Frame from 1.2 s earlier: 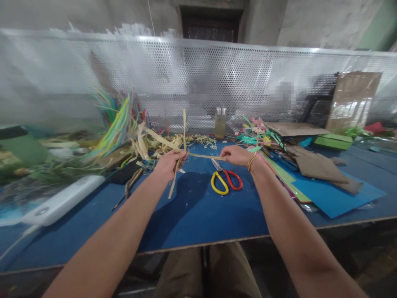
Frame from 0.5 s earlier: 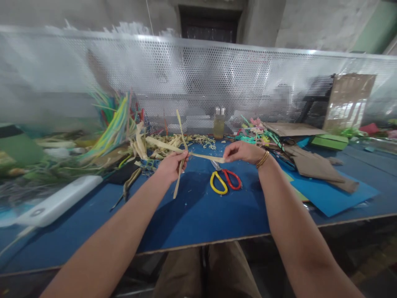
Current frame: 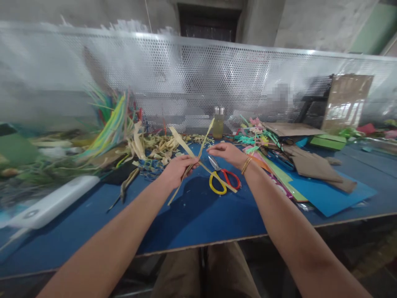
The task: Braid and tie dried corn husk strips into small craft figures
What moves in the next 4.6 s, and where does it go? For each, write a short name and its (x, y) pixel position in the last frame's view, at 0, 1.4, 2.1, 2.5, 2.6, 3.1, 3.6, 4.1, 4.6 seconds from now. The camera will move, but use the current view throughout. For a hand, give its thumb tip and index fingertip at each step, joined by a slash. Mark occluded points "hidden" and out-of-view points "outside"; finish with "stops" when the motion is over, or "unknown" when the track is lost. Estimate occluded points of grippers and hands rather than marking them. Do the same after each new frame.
right hand: (211, 154)/(208, 152) (199, 157)/(200, 158) (205, 148)/(209, 151) (210, 144)/(213, 146) (212, 143)/(215, 143) (220, 142)/(221, 141) (222, 139)/(220, 141) (224, 136)/(222, 139) (224, 134)/(230, 143)

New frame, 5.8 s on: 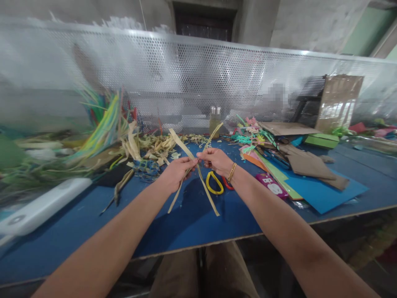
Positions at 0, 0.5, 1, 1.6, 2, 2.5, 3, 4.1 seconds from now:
left hand: (201, 160)/(197, 165) (200, 162)/(195, 164) (196, 158)/(194, 161) (196, 161)/(195, 160) (192, 157)/(192, 157) (192, 155)/(192, 155) (195, 157)/(193, 156) (196, 160)/(193, 156)
right hand: (197, 155)/(204, 159) (196, 153)/(203, 159) (196, 163)/(199, 166) (201, 158)/(201, 164) (195, 156)/(202, 156) (198, 160)/(198, 160) (196, 158)/(196, 162) (197, 158)/(197, 166)

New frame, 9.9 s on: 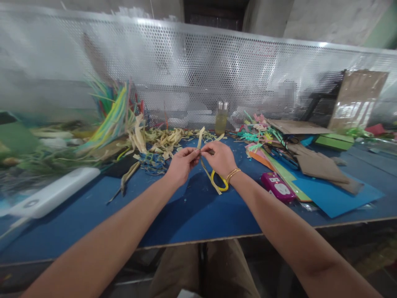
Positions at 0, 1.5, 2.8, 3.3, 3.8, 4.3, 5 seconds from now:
left hand: (202, 151)/(199, 153) (199, 149)/(195, 149) (199, 150)/(194, 151) (196, 149)/(191, 147) (197, 151)/(193, 150) (200, 152)/(194, 150) (203, 153)/(200, 152)
right hand: (204, 153)/(203, 153) (201, 149)/(202, 151) (204, 145)/(206, 146) (200, 151)/(196, 150) stops

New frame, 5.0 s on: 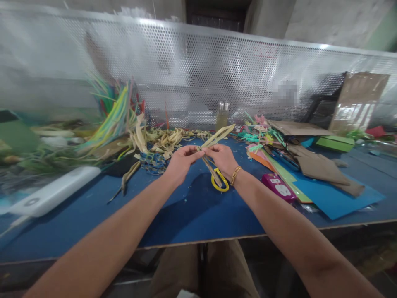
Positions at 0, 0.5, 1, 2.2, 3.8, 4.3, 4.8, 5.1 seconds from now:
knotted corn husk strips: (202, 151) (198, 150) (199, 152) (190, 152) (201, 165) (200, 167) (202, 161) (199, 161)
left hand: (205, 153)/(201, 153) (200, 152)/(196, 154) (203, 153)/(198, 155) (192, 150)/(189, 157) (203, 166)/(200, 168) (204, 167)/(199, 170) (207, 162)/(203, 163) (203, 159)/(197, 160)
right hand: (201, 148)/(205, 155) (201, 151)/(202, 153) (204, 150)/(199, 148) (203, 153)/(201, 154) (204, 146)/(199, 154) (204, 147)/(199, 154) (211, 141)/(201, 149) (206, 145)/(203, 149)

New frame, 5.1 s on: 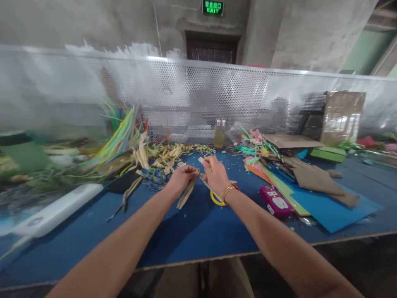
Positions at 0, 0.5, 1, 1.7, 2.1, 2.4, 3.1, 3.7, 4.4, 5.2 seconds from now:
right hand: (205, 161)/(202, 164) (199, 170)/(201, 174) (200, 171)/(201, 176) (199, 173)/(200, 174) (202, 170)/(203, 173) (204, 170)/(205, 173) (202, 169)/(200, 173) (202, 170)/(203, 171) stops

